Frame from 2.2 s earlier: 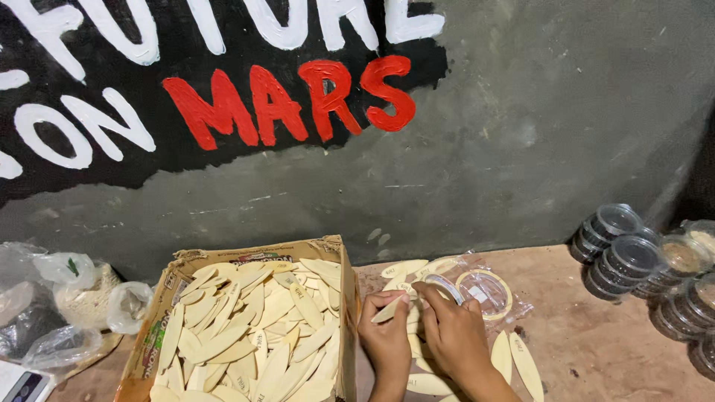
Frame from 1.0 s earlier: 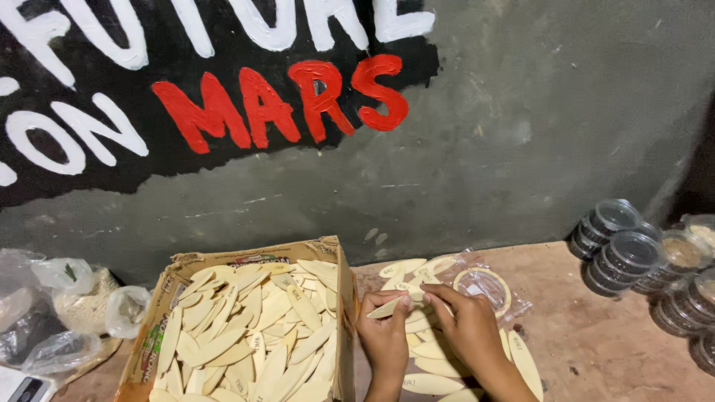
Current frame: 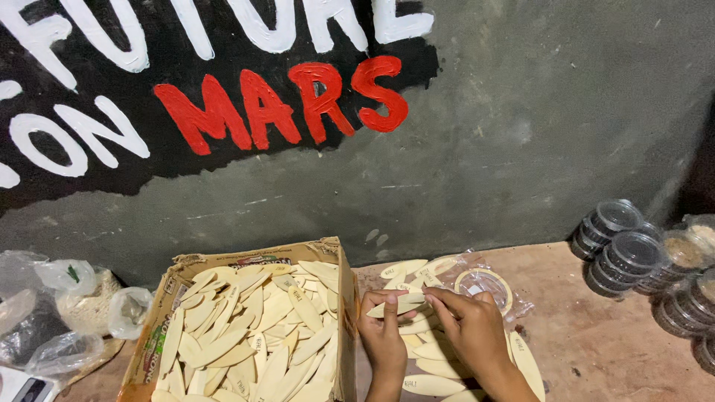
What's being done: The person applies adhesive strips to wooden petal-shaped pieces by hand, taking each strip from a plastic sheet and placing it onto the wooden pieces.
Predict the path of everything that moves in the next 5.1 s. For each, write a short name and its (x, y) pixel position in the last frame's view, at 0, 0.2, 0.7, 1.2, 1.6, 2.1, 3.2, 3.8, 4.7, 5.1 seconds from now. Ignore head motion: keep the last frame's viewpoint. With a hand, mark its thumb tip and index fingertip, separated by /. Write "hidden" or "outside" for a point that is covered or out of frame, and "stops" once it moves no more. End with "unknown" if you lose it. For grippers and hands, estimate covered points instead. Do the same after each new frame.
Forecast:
wooden petal-shaped piece: (397, 305) (395, 305) (389, 305) (398, 308) (401, 308) (402, 310) (404, 315) (394, 320) stops
white adhesive tape roll: (444, 297) (446, 297) (446, 299) (449, 309) (451, 308) (452, 310) (453, 309) (447, 304) hidden hidden
left hand: (390, 294)/(398, 302) (388, 294)/(396, 301) (383, 293)/(391, 301) (394, 297)/(402, 306) (399, 297)/(408, 302) (400, 300)/(407, 307) (423, 306)/(410, 309) (413, 301)/(402, 314) stops

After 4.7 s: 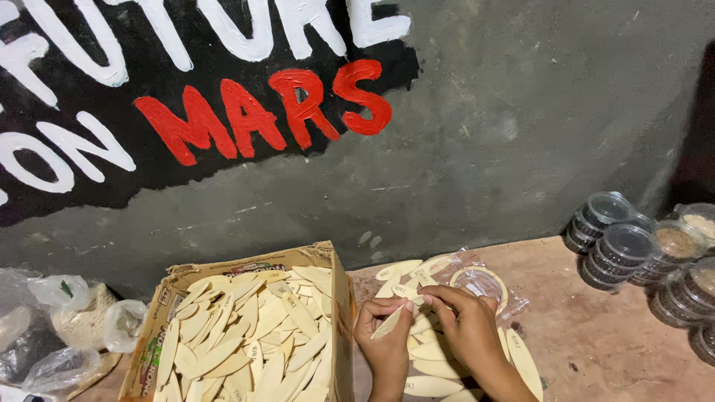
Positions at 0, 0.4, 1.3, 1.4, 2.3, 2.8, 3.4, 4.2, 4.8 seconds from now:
wooden petal-shaped piece: (389, 323) (391, 321) (385, 303) (386, 304) (387, 298) (388, 299) (375, 300) hidden hidden
white adhesive tape roll: hidden hidden (431, 310) (432, 310) (450, 296) (451, 285) (468, 282) (468, 285) (454, 288)
left hand: (409, 304)/(398, 314) (411, 305)/(399, 314) (412, 302)/(399, 288) (413, 301)/(399, 285) (413, 304)/(387, 280) (414, 307)/(387, 282) (389, 302)/(380, 289) (401, 315)/(405, 301) (294, 311)/(287, 298)
right hand: (429, 297)/(419, 295) (429, 299)/(423, 295) (421, 308)/(410, 295) (423, 308)/(412, 299) (422, 311)/(421, 303) (425, 312)/(425, 310) (437, 302)/(448, 307) (454, 283)/(454, 278) (446, 283)/(443, 279)

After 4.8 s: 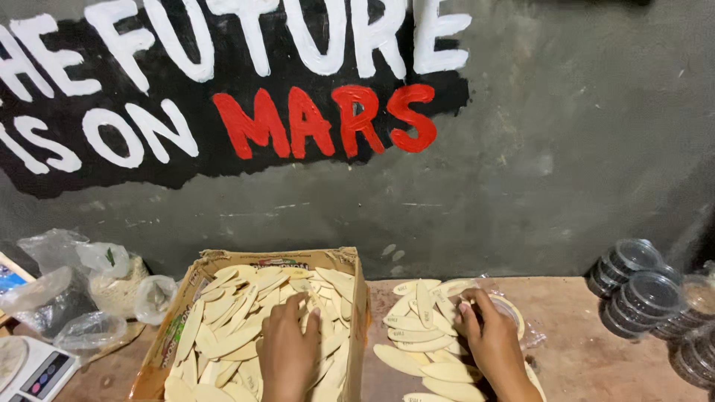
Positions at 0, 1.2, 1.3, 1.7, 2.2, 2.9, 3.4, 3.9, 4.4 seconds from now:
wooden petal-shaped piece: (304, 313) (410, 323) (409, 324) (406, 324) (409, 324) (402, 330) (406, 329) (416, 327) (424, 321)
white adhesive tape roll: (470, 313) (450, 320) (450, 322) (450, 324) (447, 322) (448, 328) (458, 322) (468, 317) (470, 320)
left hand: (313, 311)/(307, 297) (431, 313)/(435, 305) (430, 315)/(436, 312) (434, 316)/(433, 317) (432, 321)/(429, 322) (422, 315)/(424, 323) (415, 323)/(430, 313) (405, 308)/(423, 288) (410, 305)/(416, 299)
right hand: (464, 306)/(460, 303) (438, 320)/(435, 312) (433, 323)/(432, 315) (435, 325)/(431, 316) (436, 325)/(428, 313) (428, 329)/(424, 329) (437, 321)/(435, 322) (454, 312)/(449, 311) (455, 311)/(451, 318)

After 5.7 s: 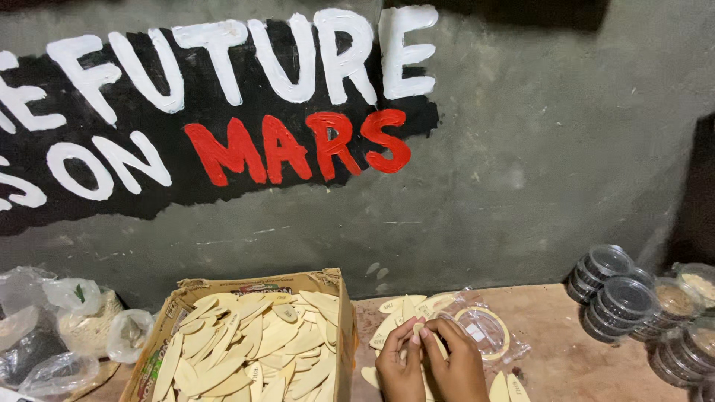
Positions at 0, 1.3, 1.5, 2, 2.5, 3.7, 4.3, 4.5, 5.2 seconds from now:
right hand: (425, 331)/(423, 334) (427, 333)/(427, 344) (427, 334)/(426, 344) (428, 335)/(427, 343) (426, 338)/(425, 344) (428, 339)/(438, 348) stops

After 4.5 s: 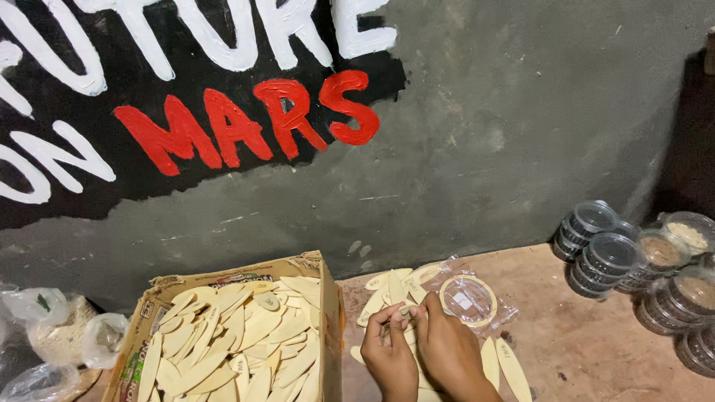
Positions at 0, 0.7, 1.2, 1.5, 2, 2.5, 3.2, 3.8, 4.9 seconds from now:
white adhesive tape roll: hidden hidden (451, 317) (451, 319) (450, 309) (440, 304) (440, 305) (441, 304) (439, 311)
left hand: (394, 314)/(400, 308) (397, 314)/(401, 309) (403, 315)/(401, 311) (395, 314)/(384, 316) (397, 312)/(384, 321) (397, 314)/(385, 325) (398, 314)/(385, 323) (412, 317)/(397, 311) (391, 311)/(394, 303)
right hand: (415, 309)/(426, 317) (417, 309)/(427, 317) (415, 311)/(413, 302) (406, 321)/(406, 295) (425, 308)/(419, 288) (415, 305)/(409, 288) (415, 304)/(410, 288) (418, 310)/(411, 291) (413, 314)/(408, 293)

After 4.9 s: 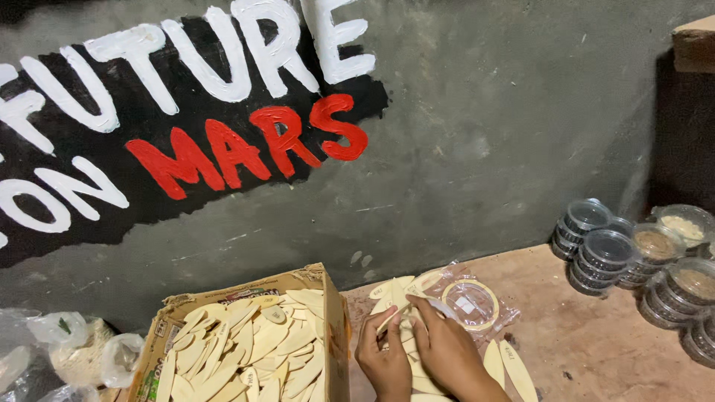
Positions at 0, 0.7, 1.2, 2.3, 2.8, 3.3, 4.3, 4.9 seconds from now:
right hand: (415, 319)/(409, 299) (415, 311)/(413, 313) (414, 311)/(414, 313) (414, 311)/(415, 313) (414, 316)/(408, 311) (420, 312)/(411, 318) stops

